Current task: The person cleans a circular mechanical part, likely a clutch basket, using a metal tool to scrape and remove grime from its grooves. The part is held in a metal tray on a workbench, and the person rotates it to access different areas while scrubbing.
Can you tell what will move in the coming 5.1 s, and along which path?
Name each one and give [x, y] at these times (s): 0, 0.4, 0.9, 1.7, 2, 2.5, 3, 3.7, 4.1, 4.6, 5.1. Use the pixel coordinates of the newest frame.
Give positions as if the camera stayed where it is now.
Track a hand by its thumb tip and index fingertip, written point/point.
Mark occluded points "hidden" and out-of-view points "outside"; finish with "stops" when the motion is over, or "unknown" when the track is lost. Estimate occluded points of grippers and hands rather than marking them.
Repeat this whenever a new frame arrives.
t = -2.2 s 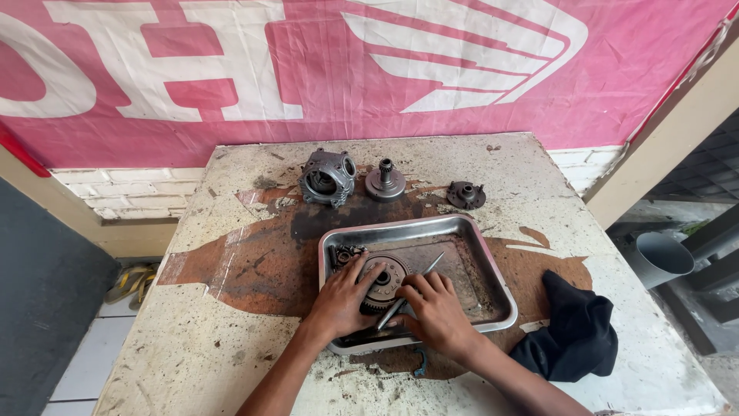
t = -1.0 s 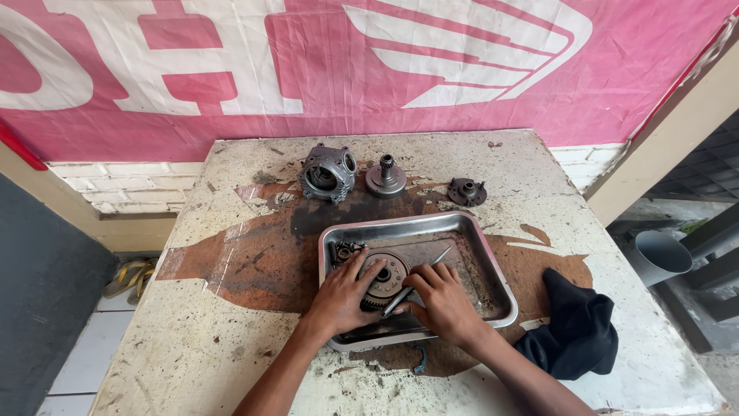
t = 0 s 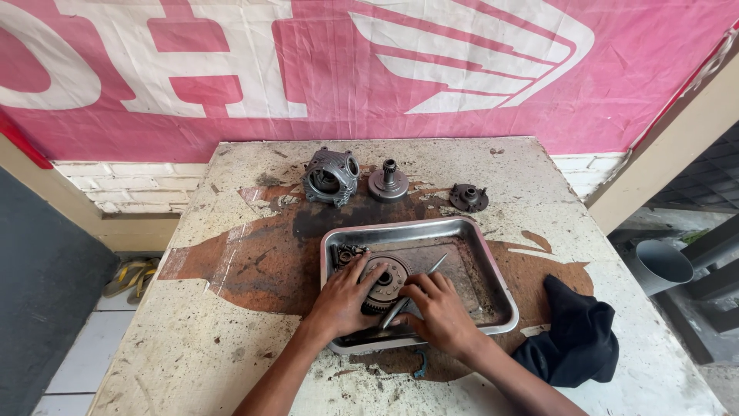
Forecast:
left hand: [393, 328]/[384, 260] [390, 325]/[384, 261] [392, 329]/[383, 262] [382, 319]/[385, 261] [377, 321]/[387, 261] [391, 329]/[384, 262] [387, 329]/[382, 264] [380, 322]/[383, 264] [377, 322]/[384, 264] [385, 327]/[382, 261] [385, 327]/[383, 261]

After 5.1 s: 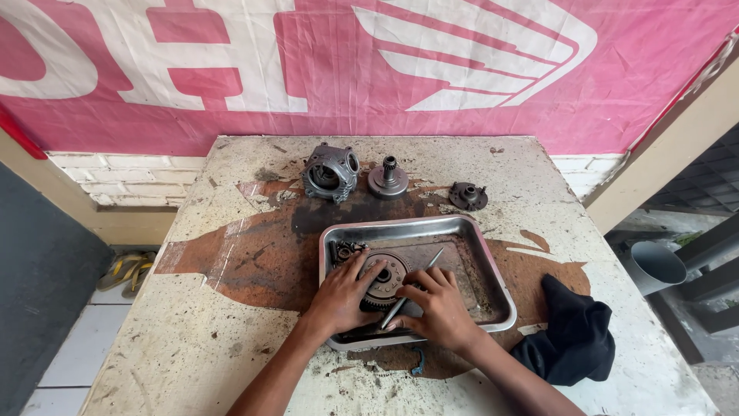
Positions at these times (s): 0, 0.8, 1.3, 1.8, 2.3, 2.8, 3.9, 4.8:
slim metal file: [411, 289] [424, 280] [435, 270] [435, 269] [433, 268] [431, 272] [435, 264] [413, 282]
right hand: [388, 325]/[397, 293] [398, 312]/[412, 286] [408, 294]/[422, 274] [409, 297]/[424, 271] [407, 298]/[422, 270] [404, 301]/[418, 277] [410, 294]/[424, 266] [391, 317]/[400, 287]

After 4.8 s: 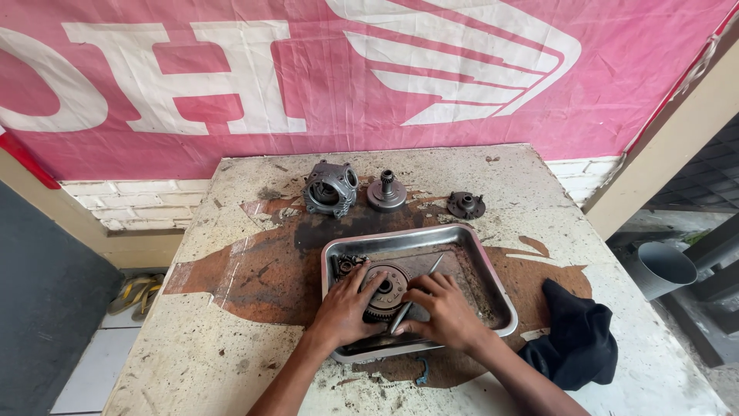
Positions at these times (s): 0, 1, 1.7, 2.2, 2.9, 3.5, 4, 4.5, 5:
slim metal file: [416, 296] [427, 288] [412, 300] [410, 300] [431, 280] [436, 280] [437, 278] [430, 282] [431, 284]
right hand: [395, 331]/[403, 301] [404, 320]/[416, 293] [390, 336]/[401, 308] [391, 336]/[400, 307] [405, 315]/[416, 285] [411, 308]/[424, 285] [410, 306]/[423, 283] [406, 312]/[417, 284] [410, 315]/[420, 288]

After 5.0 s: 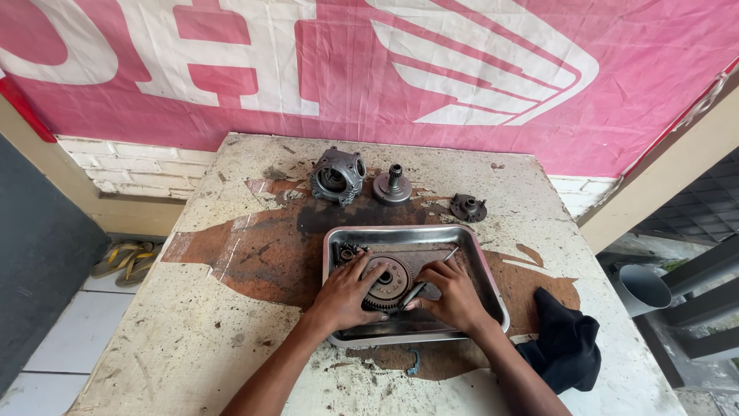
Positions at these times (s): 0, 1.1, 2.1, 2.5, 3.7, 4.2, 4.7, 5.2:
slim metal file: [428, 278] [432, 277] [416, 289] [434, 277] [407, 294] stops
left hand: [384, 321]/[385, 261] [381, 318]/[387, 262] [387, 323]/[386, 260] [384, 318]/[389, 262] [367, 318]/[387, 262] [380, 324]/[386, 260] [388, 325]/[386, 260] [387, 326]/[387, 261]
right hand: [406, 307]/[417, 282] [405, 304]/[419, 282] [394, 319]/[407, 292] [408, 304]/[423, 283] [384, 330]/[396, 301] stops

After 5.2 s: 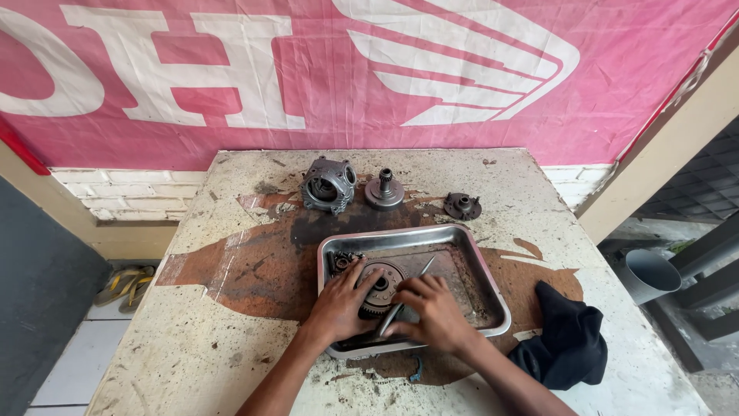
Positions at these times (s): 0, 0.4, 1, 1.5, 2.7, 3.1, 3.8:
slim metal file: [405, 297] [405, 298] [404, 298] [404, 299] [429, 278] [416, 285] [427, 278]
right hand: [383, 335]/[393, 303] [384, 331]/[394, 301] [385, 335]/[392, 306] [386, 334]/[392, 308] [403, 304]/[416, 282] [393, 316]/[403, 291] [400, 306]/[413, 284]

